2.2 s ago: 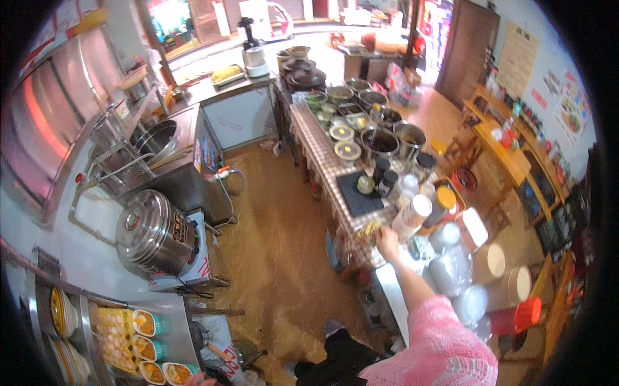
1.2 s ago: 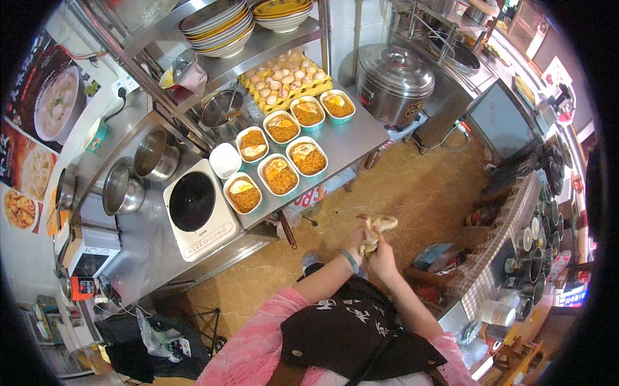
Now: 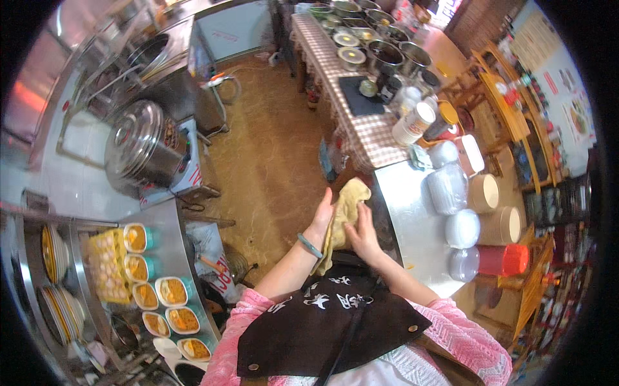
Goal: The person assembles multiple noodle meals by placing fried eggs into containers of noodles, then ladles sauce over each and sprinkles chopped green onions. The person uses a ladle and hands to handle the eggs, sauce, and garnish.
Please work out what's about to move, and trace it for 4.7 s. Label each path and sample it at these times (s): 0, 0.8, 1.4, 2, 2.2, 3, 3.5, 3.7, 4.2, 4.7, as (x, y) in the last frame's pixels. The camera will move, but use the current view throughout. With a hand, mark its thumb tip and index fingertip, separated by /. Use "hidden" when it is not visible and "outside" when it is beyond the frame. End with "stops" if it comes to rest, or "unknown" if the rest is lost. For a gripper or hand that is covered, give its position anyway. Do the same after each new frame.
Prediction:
empty teal paper container: (166, 349) (166, 349) (152, 356) (201, 78) (208, 42) outside (134, 10) hidden hidden hidden
left hand: (327, 188)/(359, 195) (176, 324)/(175, 325) (168, 352)/(168, 352) (197, 100)/(195, 99) (212, 57)/(208, 52) (159, 33)/(157, 36) (165, 16)/(162, 18) (167, 14)/(164, 17) outside outside
right hand: (349, 224)/(356, 205) (318, 186)/(312, 170) (260, 202)/(256, 196) (220, 78)/(212, 95) (219, 45)/(215, 61) outside/(175, 2) (153, 11)/(151, 14) (188, 9)/(186, 12) outside (343, 5)/(352, 0)

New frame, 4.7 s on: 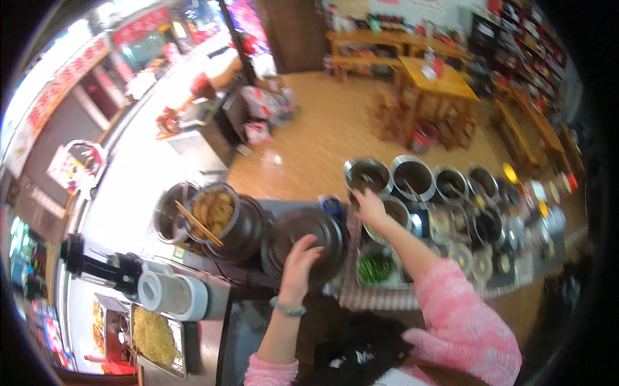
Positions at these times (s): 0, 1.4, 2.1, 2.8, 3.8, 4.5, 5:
steel pot of meat sauce: (368, 178) (410, 167) (516, 330) (553, 329) hidden hidden hidden
steel ladle: (367, 179) (428, 173) (530, 337) hidden hidden hidden hidden
left hand: (312, 253)/(313, 241) (385, 178)/(389, 175) (508, 326)/(513, 313) (553, 319)/(556, 315) unknown
right hand: (359, 214)/(358, 195) (433, 212)/(435, 201) (509, 370)/(515, 362) unknown

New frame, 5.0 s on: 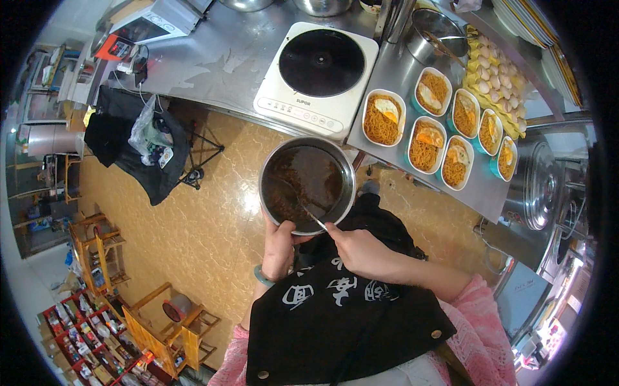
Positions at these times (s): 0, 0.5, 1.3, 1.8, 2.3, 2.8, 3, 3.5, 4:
steel pot of meat sauce: (308, 185) (308, 184) (308, 180) (309, 180) (310, 177) (321, 178) (323, 179) (319, 179) (308, 185)
steel ladle: (306, 208) (306, 206) (303, 202) (306, 205) (326, 194) (329, 206) (328, 208) (341, 196) (399, 142)
left hand: (292, 223)/(285, 201) (292, 222)/(285, 199) (292, 220)/(282, 196) (292, 218)/(284, 195) (296, 215)/(294, 195) (303, 219)/(292, 191) (304, 218)/(299, 196) (303, 220)/(297, 197) (297, 224)/(289, 201)
right hand: (339, 248)/(328, 224) (343, 252)/(333, 225) (346, 258)/(333, 224) (347, 240)/(328, 220) (368, 236)/(352, 215) (373, 244)/(358, 225) (371, 245)/(356, 227) (387, 235)/(373, 218) (420, 186)/(417, 169)

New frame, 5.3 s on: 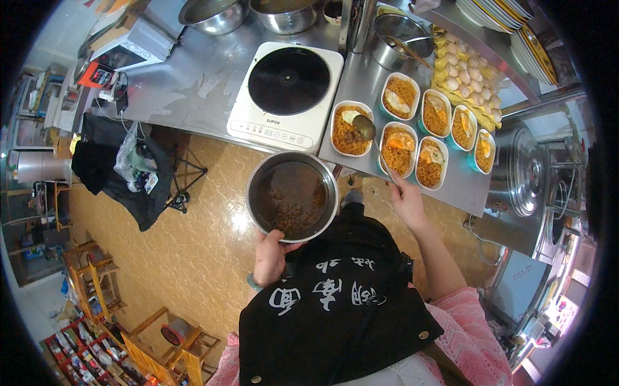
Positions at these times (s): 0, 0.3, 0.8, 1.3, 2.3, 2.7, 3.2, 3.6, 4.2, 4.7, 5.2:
steel pot of meat sauce: (292, 197) (293, 197) (299, 200) (300, 199) (336, 201) (333, 213) (332, 225) (345, 220) (354, 223) (360, 238) (363, 239)
steel ladle: (374, 144) (382, 143) (339, 194) (313, 235) (347, 233) (364, 221) (411, 168) (412, 166) (404, 192) (383, 266) (385, 262)
left hand: (281, 233)/(273, 213) (282, 233)/(275, 213) (285, 236)/(273, 212) (284, 235)/(280, 214) (325, 242)/(320, 223) (325, 251)/(316, 228) (325, 260)/(315, 240) (341, 257)/(330, 238) (347, 258)/(339, 241) (347, 272)/(336, 251) (350, 275)/(345, 257)
right hand: (393, 187)/(391, 170) (399, 183)/(395, 168) (384, 230)/(371, 214) (357, 257)/(339, 241) (399, 253)/(381, 242) (413, 248)/(398, 235) (434, 201)/(428, 186) (437, 200)/(430, 185) (443, 223)/(433, 208) (417, 276)/(402, 268) (424, 271)/(405, 267)

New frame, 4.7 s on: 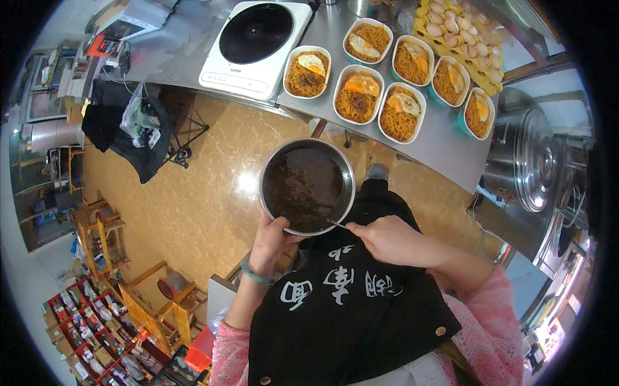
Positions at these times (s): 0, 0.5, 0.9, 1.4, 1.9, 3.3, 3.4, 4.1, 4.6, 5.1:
steel pot of meat sauce: (308, 186) (311, 188) (309, 184) (318, 183) (322, 179) (318, 175) (319, 174) (321, 172) (319, 173) (322, 177)
steel ladle: (327, 220) (324, 213) (333, 208) (348, 190) (354, 190) (416, 135) (416, 133) (411, 139) (420, 134) (407, 150)
left hand: (286, 220)/(282, 197) (290, 225)/(291, 205) (289, 223)/(287, 202) (296, 219)/(297, 200) (301, 219)/(298, 193) (304, 214)/(298, 190) (304, 213)/(299, 190) (305, 211)/(300, 189) (305, 214)/(297, 188) (303, 217)/(295, 192)
right hand: (368, 241)/(351, 227) (374, 236)/(350, 226) (391, 224)/(372, 223) (409, 214)/(389, 210) (414, 214)/(395, 208) (441, 182)/(437, 162) (441, 183)/(437, 160) (439, 189)/(433, 167) (444, 191)/(438, 168) (442, 203)/(434, 184)

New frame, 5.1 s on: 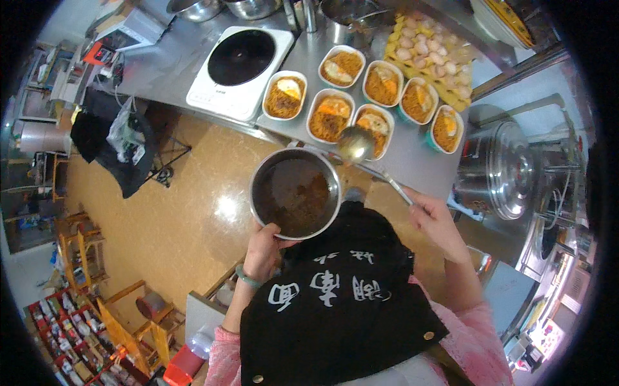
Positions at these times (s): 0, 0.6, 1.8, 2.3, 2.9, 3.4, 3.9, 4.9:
steel pot of meat sauce: (295, 193) (291, 208) (303, 203) (302, 200) (299, 201) (300, 199) (307, 196) (291, 202)
steel ladle: (374, 165) (313, 241) (323, 198) (315, 217) (317, 231) (319, 233) (322, 222) (362, 68)
left hand: (277, 230)/(270, 207) (266, 240)/(262, 215) (282, 238)/(276, 213) (280, 235)/(278, 214) (276, 236)/(272, 213) (276, 233)/(276, 214) (283, 231)/(282, 211) (282, 241)/(274, 219)
right hand: (410, 212)/(401, 195) (355, 257)/(335, 245) (372, 230)/(356, 215) (364, 244)/(349, 234) (379, 250)/(361, 244) (385, 253)/(366, 247) (374, 243)/(354, 234) (384, 91)/(377, 79)

